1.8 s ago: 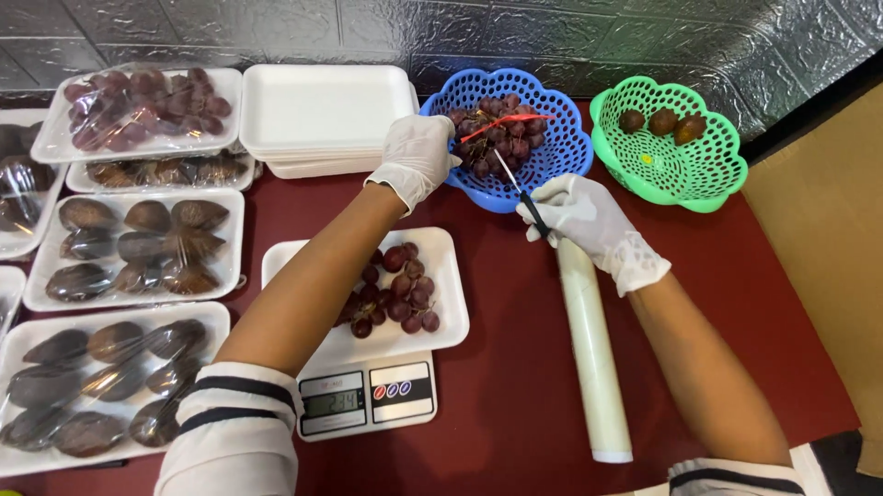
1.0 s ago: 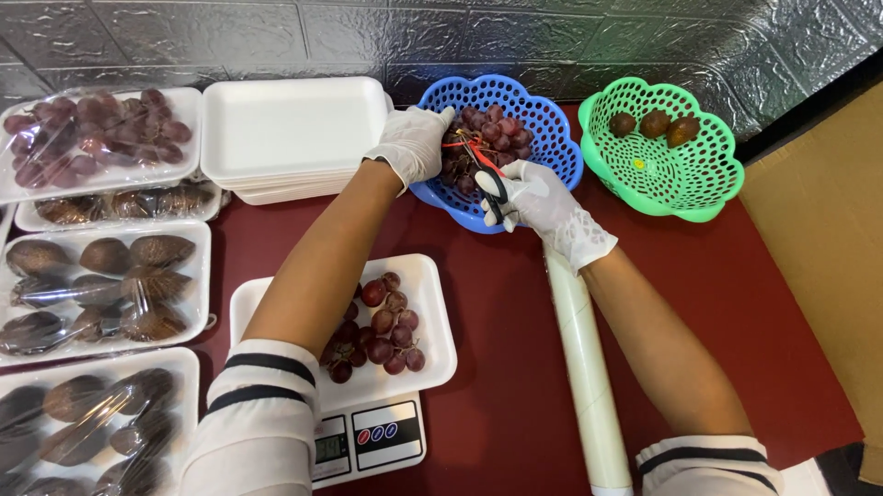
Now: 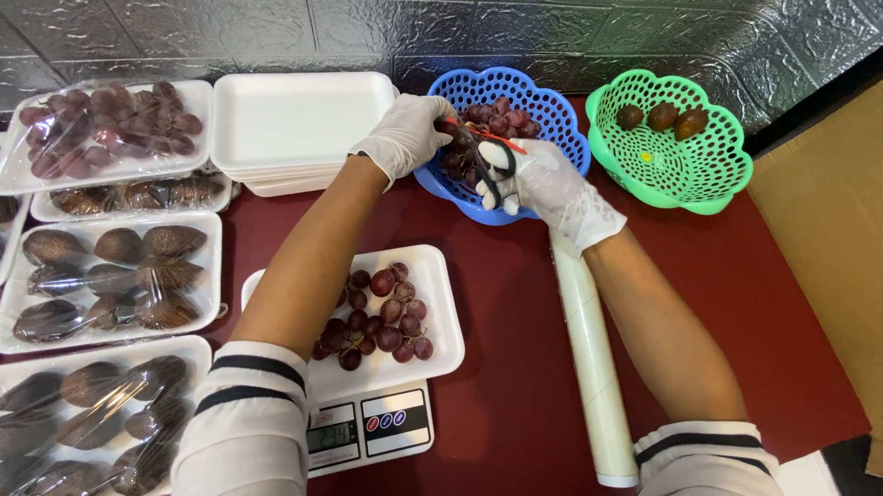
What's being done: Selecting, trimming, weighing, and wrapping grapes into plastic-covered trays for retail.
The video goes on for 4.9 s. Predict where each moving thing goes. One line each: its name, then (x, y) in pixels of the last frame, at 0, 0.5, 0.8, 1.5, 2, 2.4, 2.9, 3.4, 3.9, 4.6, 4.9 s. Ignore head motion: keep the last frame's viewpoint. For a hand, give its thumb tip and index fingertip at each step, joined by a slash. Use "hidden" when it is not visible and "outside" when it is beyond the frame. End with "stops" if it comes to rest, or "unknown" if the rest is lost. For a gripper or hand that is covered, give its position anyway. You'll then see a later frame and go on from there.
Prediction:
black-handled scissors: (483, 152) (504, 92) (485, 106) (473, 117) (472, 119) (490, 108) (507, 326) (495, 355) (490, 407) stops
large grape bunch with red ribbon: (486, 135) (479, 143) (478, 146) (475, 147) (473, 149) (482, 149) stops
small sprig of red grapes: hidden hidden hidden hidden hidden (434, 109) (421, 132) (352, 209) (283, 359) (240, 454) (241, 443)
left hand: (451, 141)/(453, 123) (436, 130)/(447, 115) (431, 129)/(447, 113) (429, 129)/(444, 118) (429, 128)/(442, 117) (424, 123)/(439, 108) (411, 147)/(431, 131) (359, 217)/(371, 201) (308, 375)/(312, 329) (248, 460)/(250, 404) (254, 442)/(257, 402)
right hand: (477, 148)/(485, 166) (507, 114)/(516, 81) (498, 121)/(493, 94) (485, 120)/(491, 98) (491, 115)/(490, 104) (500, 139)/(520, 99) (516, 345)/(532, 342) (509, 378)/(518, 378) (400, 375)/(393, 330) (257, 435)/(251, 415) (248, 426)/(249, 407)

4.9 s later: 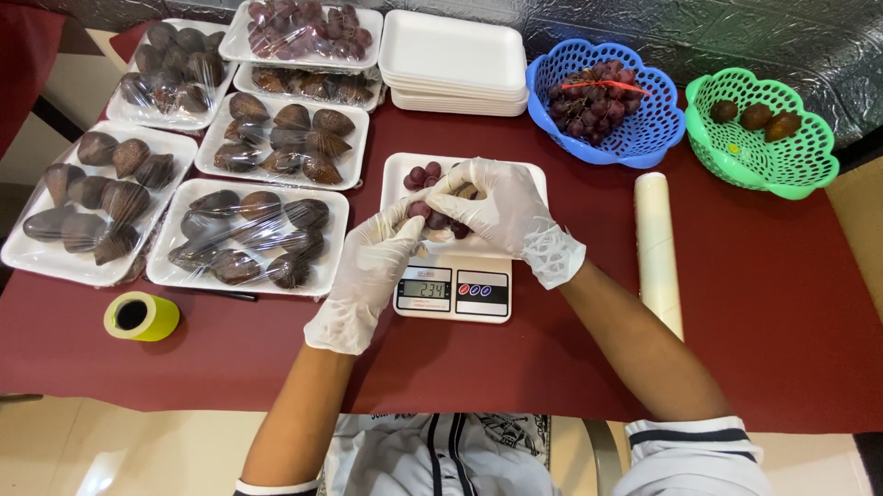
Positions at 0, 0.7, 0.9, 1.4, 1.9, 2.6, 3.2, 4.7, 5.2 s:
black-handled scissors: (583, 267) (583, 267) (583, 267) (583, 267) (583, 267) hidden hidden (599, 233) (611, 142)
small sprig of red grapes: (421, 211) (422, 218) (419, 223) (417, 227) (423, 233) (432, 234) stops
left hand: (425, 218)/(429, 195) (399, 253)/(398, 222) (403, 263)/(400, 227) (404, 268)/(400, 229) (411, 273)/(406, 236) (416, 275)/(409, 234) (430, 279)/(422, 238) (558, 118)/(554, 109) (550, 97)/(548, 95)
right hand: (428, 200)/(431, 188) (433, 212)/(436, 206) (427, 216)/(434, 213) (422, 224)/(434, 217) (426, 234)/(439, 222) (479, 214)/(487, 208) (517, 223)/(524, 215) (605, 265)/(611, 248) (604, 144)/(601, 165)

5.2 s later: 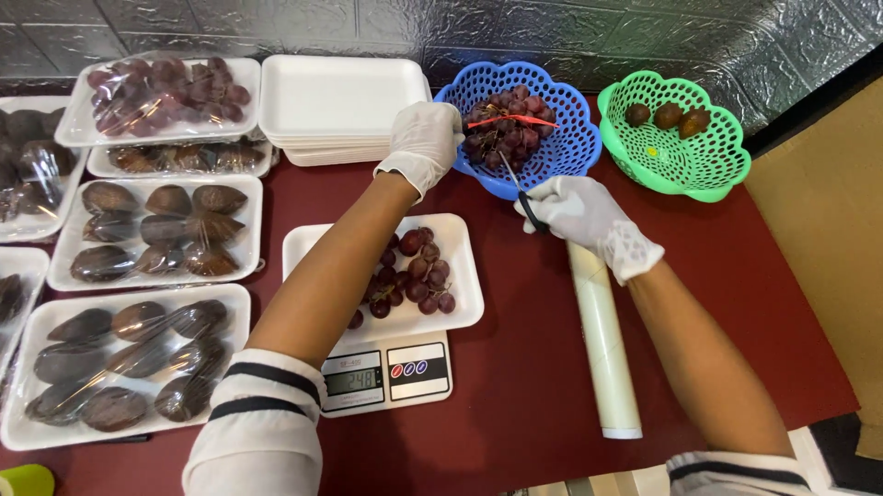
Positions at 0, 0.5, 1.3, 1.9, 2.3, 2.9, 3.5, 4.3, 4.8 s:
black-handled scissors: (523, 197) (515, 157) (514, 155) (524, 145) (531, 142) stops
left hand: (458, 136)/(456, 134) (468, 153)/(461, 131) (463, 140)/(461, 126) (458, 119)/(466, 110) (484, 125)/(479, 116) (481, 132)/(493, 101) (469, 119)/(488, 117) (468, 120)/(499, 117) (469, 121)/(491, 109)
right hand: (515, 202)/(516, 223) (499, 154)/(507, 174) (494, 142)/(497, 165) (509, 132)/(506, 157) (520, 129)/(512, 156) (529, 132)/(522, 162) (524, 134)/(513, 161) (520, 135)/(513, 163) (528, 132)/(516, 157)

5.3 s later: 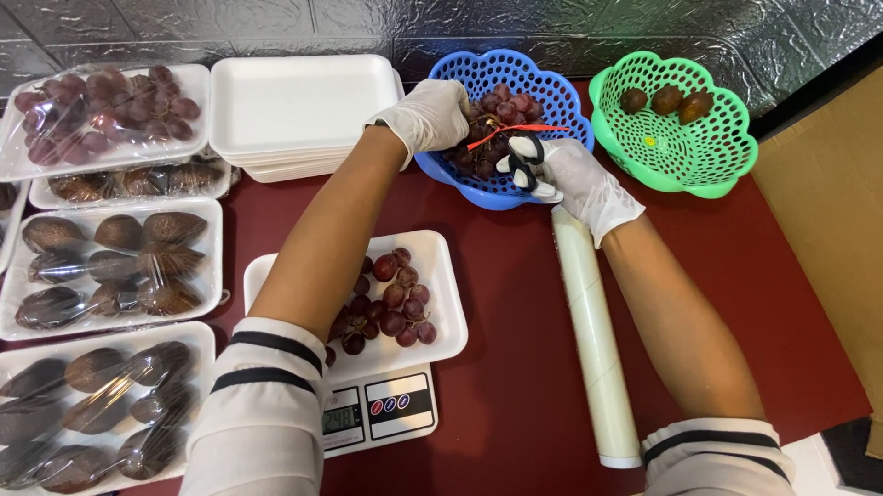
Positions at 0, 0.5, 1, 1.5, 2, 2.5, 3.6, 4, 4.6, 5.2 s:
black-handled scissors: (517, 157) (519, 158) (526, 165) (510, 181) (470, 174) (467, 170) (469, 170) (476, 174) (509, 254) (491, 185)
left hand: (451, 120)/(461, 129) (469, 139)/(469, 122) (482, 144)/(480, 132) (444, 164)/(460, 106) (444, 166)/(458, 109) (440, 158)/(455, 112) (433, 152)/(460, 116) (433, 155)/(458, 117) (428, 141)/(452, 101) (430, 140)/(453, 99)
right hand: (512, 139)/(501, 167) (516, 138)/(505, 167) (520, 149)/(511, 174) (508, 171)/(497, 196) (464, 164)/(463, 196) (460, 159)/(458, 190) (461, 161)/(461, 188) (466, 163)/(463, 193) (510, 270)/(517, 274) (500, 211)/(507, 188)

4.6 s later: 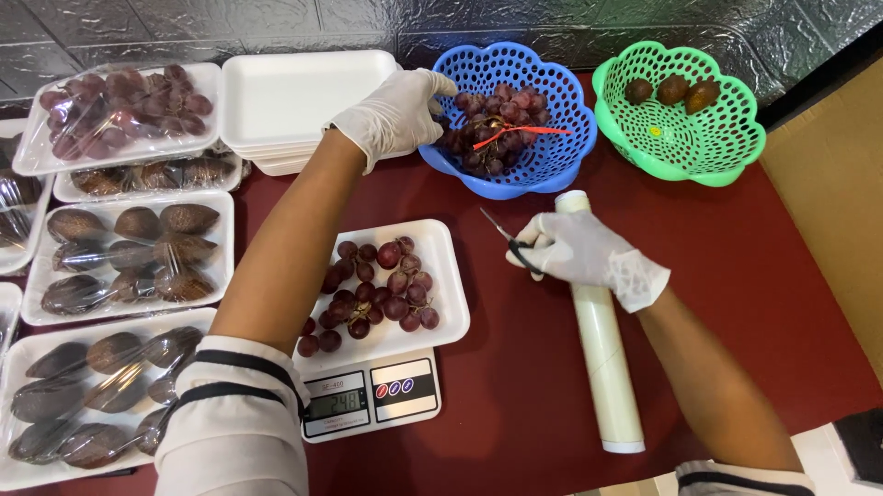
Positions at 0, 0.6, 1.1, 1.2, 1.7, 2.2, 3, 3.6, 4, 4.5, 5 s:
black-handled scissors: (512, 244) (493, 176) (460, 150) (461, 148) (464, 149) (506, 267) (512, 306) stops
small sprig of dark grapes: hidden hidden hidden hidden hidden (434, 117) (427, 168) (423, 183) (399, 196) (353, 308) (349, 366)
left hand: (430, 132)/(454, 93) (433, 131)/(455, 91) (439, 129)/(463, 92) (439, 130)/(465, 94) (439, 133)/(467, 98) (436, 137)/(457, 90) (431, 189)/(460, 128) (451, 206)/(464, 151) (339, 161)/(401, 171) (264, 319)/(334, 295) (291, 436)/(325, 384)
right hand: (511, 256)/(518, 260) (501, 198)/(508, 176) (464, 177)/(479, 148) (465, 174)/(478, 145) (472, 175)/(482, 149) (510, 290)/(529, 279) (492, 242)/(484, 250) (435, 173)/(436, 184) (409, 182)/(416, 194) (361, 293)/(368, 294) (363, 359)/(360, 346)

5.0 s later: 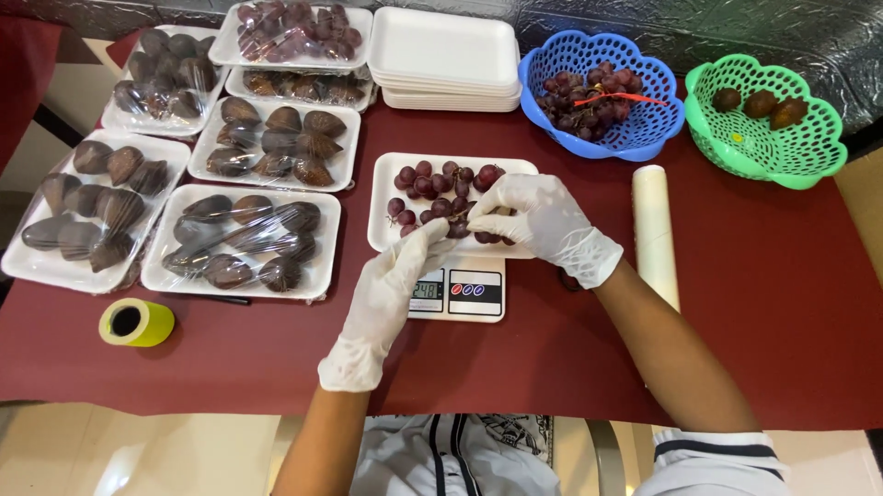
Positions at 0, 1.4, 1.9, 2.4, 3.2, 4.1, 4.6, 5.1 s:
left hand: (431, 235)/(449, 222) (380, 263)/(414, 245) (379, 264)/(414, 245) (389, 263)/(421, 245) (397, 263)/(426, 244) (383, 270)/(407, 243) (401, 286)/(424, 262) (439, 303)/(462, 280)
right hand: (471, 225)/(472, 211) (477, 234)/(476, 232) (481, 229)/(478, 228) (484, 230)/(481, 228) (488, 226)/(484, 222) (595, 192)/(594, 165) (657, 261)/(689, 258) (664, 269)/(679, 274)

